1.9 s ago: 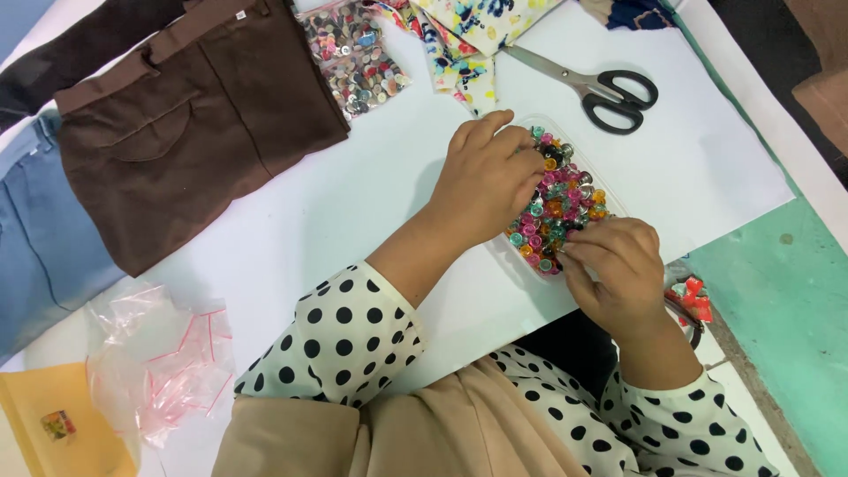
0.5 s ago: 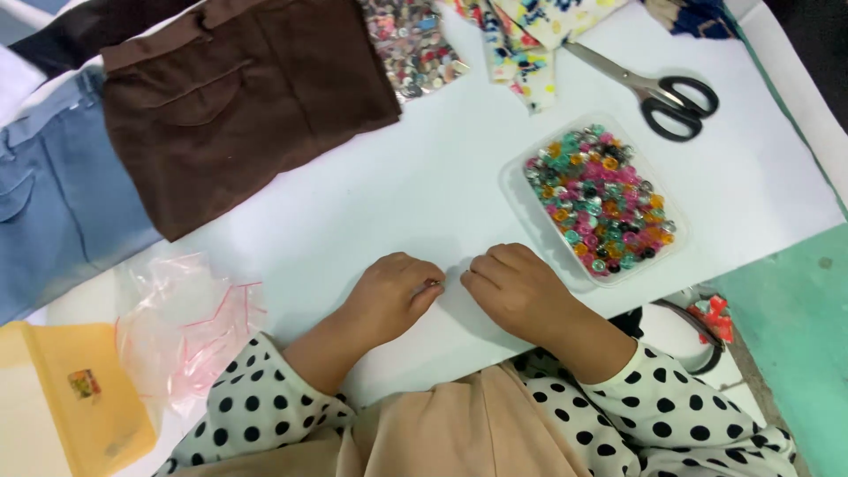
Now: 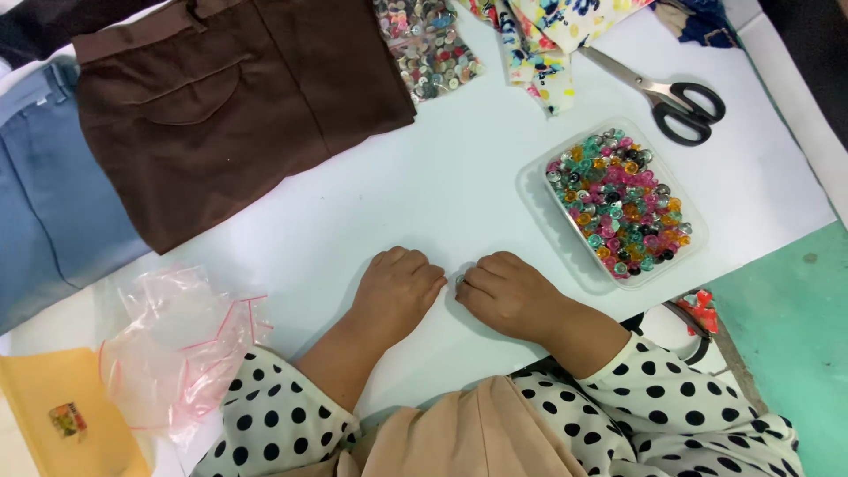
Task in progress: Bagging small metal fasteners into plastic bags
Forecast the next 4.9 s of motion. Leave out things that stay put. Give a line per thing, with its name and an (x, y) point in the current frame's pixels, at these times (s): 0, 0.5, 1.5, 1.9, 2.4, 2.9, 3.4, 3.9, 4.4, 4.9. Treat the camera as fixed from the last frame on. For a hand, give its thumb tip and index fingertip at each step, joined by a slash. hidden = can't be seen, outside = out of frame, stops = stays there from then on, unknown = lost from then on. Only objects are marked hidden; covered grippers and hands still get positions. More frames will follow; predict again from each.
small silver metal button: (460, 280) (471, 277) hidden hidden hidden (465, 260) stops
small silver metal button: (449, 295) (448, 299) hidden hidden hidden hidden hidden (473, 276) stops
small silver metal button: hidden hidden (634, 154) (588, 188) (521, 239) (484, 257) (453, 272) (455, 274) (450, 269) hidden
small silver metal button: hidden hidden hidden hidden (647, 243) (441, 288) (458, 267) (460, 269) (461, 284) hidden
left hand: (439, 277)/(436, 276) (460, 298)/(456, 291) (642, 159)/(638, 143) (637, 154)/(635, 150) (508, 231)/(514, 241) (420, 283)/(415, 289) (432, 278)/(428, 282) (438, 261)/(435, 263) (454, 288)/(445, 258) (545, 280)/(551, 256)
right hand: (458, 287)/(468, 291) (481, 294)/(486, 295) (659, 206)/(663, 190) (660, 200)/(667, 188) (643, 242)/(657, 235) (444, 281)/(443, 275) (463, 269)/(459, 259) (472, 269)/(455, 259) (469, 282)/(461, 273) (708, 257)/(705, 256)

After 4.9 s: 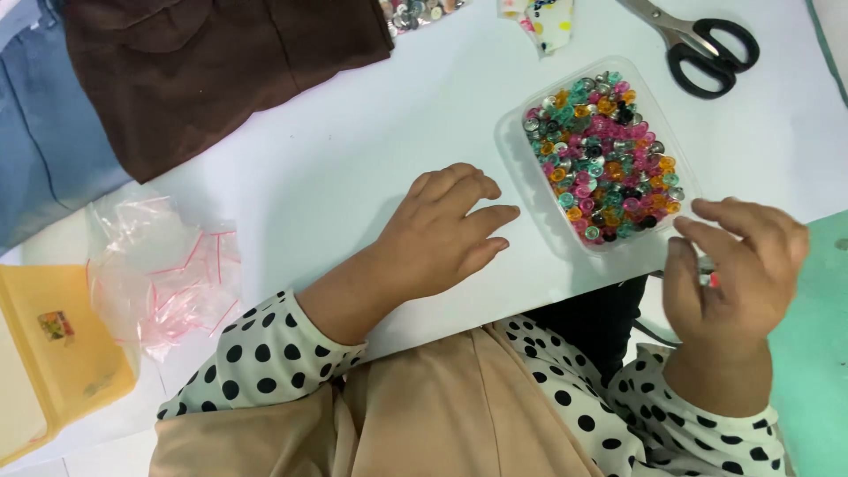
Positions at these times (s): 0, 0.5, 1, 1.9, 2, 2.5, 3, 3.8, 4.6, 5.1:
dark-rimmed metal button: hidden hidden hidden hidden hidden (541, 214) (476, 276) (406, 238) stops
left hand: (502, 240)/(510, 214) (600, 190)/(596, 179) (624, 155)/(621, 167) (624, 147)/(624, 165) (615, 147)/(616, 163) (524, 203)/(531, 210) (462, 273)/(461, 277) (388, 235)/(392, 236) (379, 234)/(381, 239) (382, 245)/(382, 229)
right hand: (687, 229)/(682, 228) (614, 205)/(630, 184) (644, 199)/(654, 180) (677, 151)/(672, 142) (664, 139)/(667, 135) (679, 145)/(673, 135) (664, 150)/(668, 128) (535, 205)/(527, 202) (396, 220)/(388, 224) (404, 212)/(388, 211)

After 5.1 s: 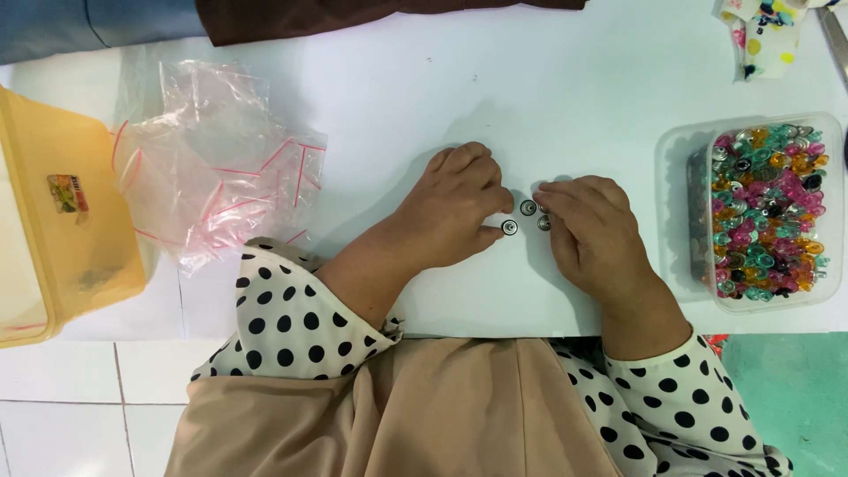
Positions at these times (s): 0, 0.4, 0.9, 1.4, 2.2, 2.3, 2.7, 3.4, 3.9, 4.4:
dark-rimmed metal button: (509, 227) (512, 223) (513, 224) (511, 225) (524, 241) stops
left hand: (493, 226)/(502, 209) (508, 232)/(523, 195) (499, 233)/(515, 210) (502, 233)/(504, 215) (526, 254)/(541, 215) (528, 254)/(539, 214) (519, 246)/(524, 206) (527, 248)/(526, 219) (549, 262)/(552, 231) (699, 235)/(724, 222)
right hand: (552, 205)/(535, 198) (548, 226)/(552, 190) (557, 241)/(553, 199) (575, 240)/(571, 202) (564, 241)/(564, 209) (563, 242)/(563, 211) (577, 239)/(574, 217) (564, 243)/(546, 230) (664, 304)/(652, 292) (765, 246)/(763, 239)

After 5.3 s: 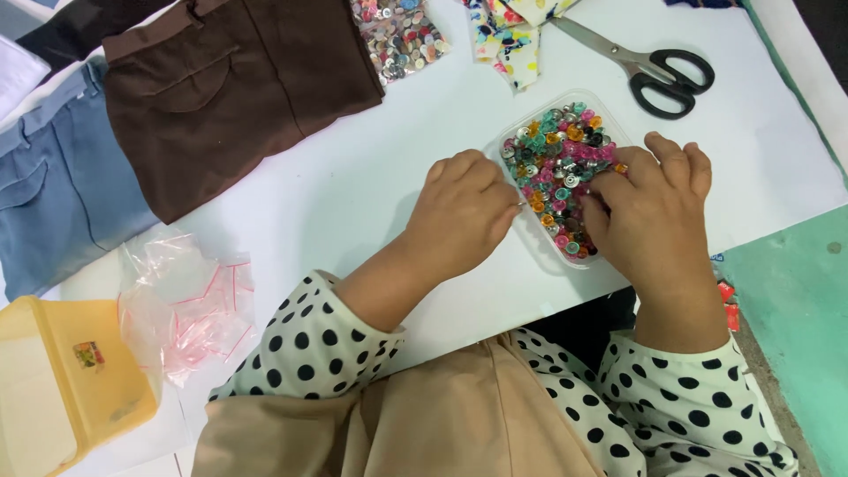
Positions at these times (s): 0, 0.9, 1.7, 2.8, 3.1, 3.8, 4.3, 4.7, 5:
left hand: (516, 206)/(510, 203) (364, 261)/(370, 264) (394, 286)/(381, 246) (392, 283)/(376, 256) (393, 278)/(376, 256) (392, 278)/(386, 266) (404, 295)/(402, 258) (409, 308)/(409, 267) (438, 285)/(442, 260)
right hand: (591, 192)/(598, 189) (453, 228)/(456, 228) (420, 236)/(401, 236) (407, 275)/(400, 242) (434, 261)/(423, 235) (417, 263)/(410, 241) (413, 262)/(409, 248) (432, 280)/(418, 264) (572, 213)/(563, 202)

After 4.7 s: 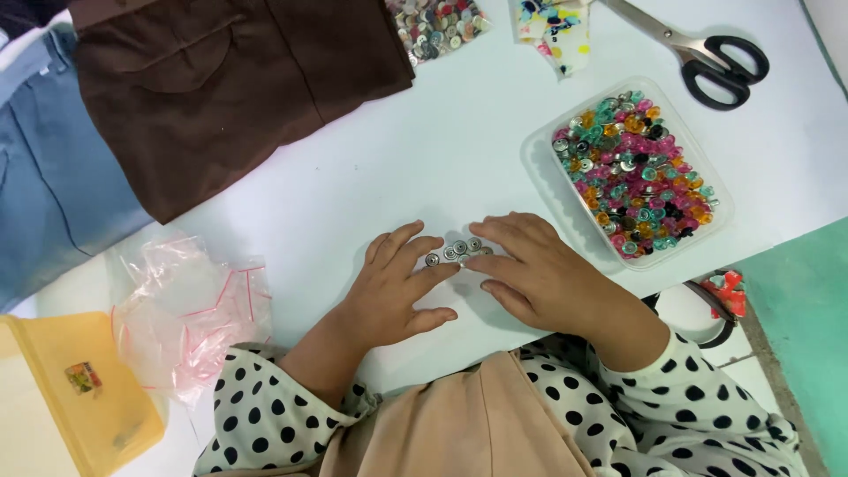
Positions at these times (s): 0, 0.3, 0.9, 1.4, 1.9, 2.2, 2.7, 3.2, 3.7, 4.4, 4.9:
left hand: (457, 311)/(454, 266) (493, 287)/(495, 260) (561, 154)/(565, 145) (556, 153)/(550, 145) (564, 151)/(558, 140) (583, 147)/(589, 126) (597, 144)/(603, 141) (471, 221)/(479, 225) (409, 269)/(413, 269) (423, 284)/(414, 262) (425, 284)/(419, 265)
right hand: (487, 281)/(471, 265) (647, 210)/(638, 199) (634, 175)/(647, 159) (637, 172)/(654, 142) (664, 167)/(670, 158) (660, 163)/(660, 151) (639, 170)/(647, 162) (595, 196)/(585, 206) (421, 234)/(416, 235) (444, 233)/(427, 243) (459, 273)/(437, 240)

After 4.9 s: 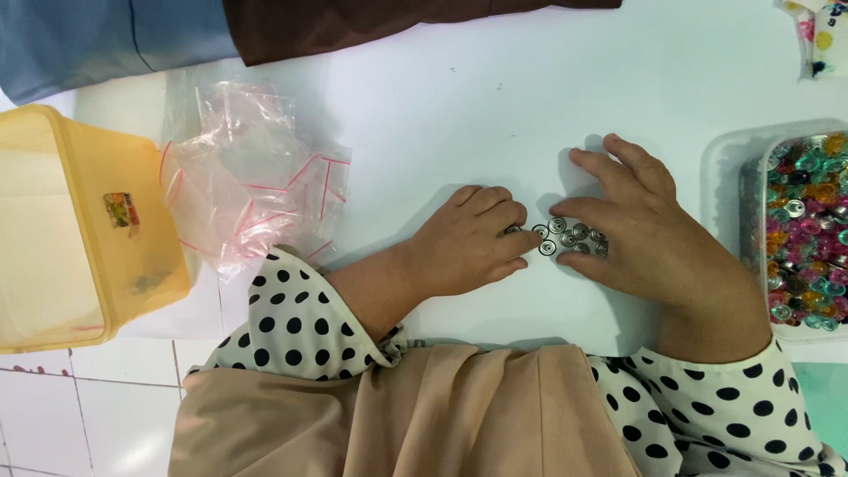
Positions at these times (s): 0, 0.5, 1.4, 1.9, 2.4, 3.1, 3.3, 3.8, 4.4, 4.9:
small silver metal button: hidden hidden (573, 251) (573, 251) (573, 251) (573, 251) (573, 251) (573, 251) (567, 244) (568, 231)
left hand: (525, 258)/(533, 237) (529, 261)/(534, 229) (538, 282)/(558, 239) (531, 279)/(556, 244) (548, 290)/(567, 254) (534, 262)/(536, 221) (534, 261)/(534, 229) (534, 263)/(531, 234) (535, 277)/(536, 245) (535, 269)/(536, 240)
right hand: (566, 261)/(561, 217) (580, 262)/(581, 219) (605, 252)/(601, 227) (585, 262)/(579, 234) (624, 270)/(626, 241) (626, 265)/(632, 254) (618, 261)/(620, 258) (624, 270)/(603, 267) (566, 277)/(570, 253) (557, 275)/(559, 249)

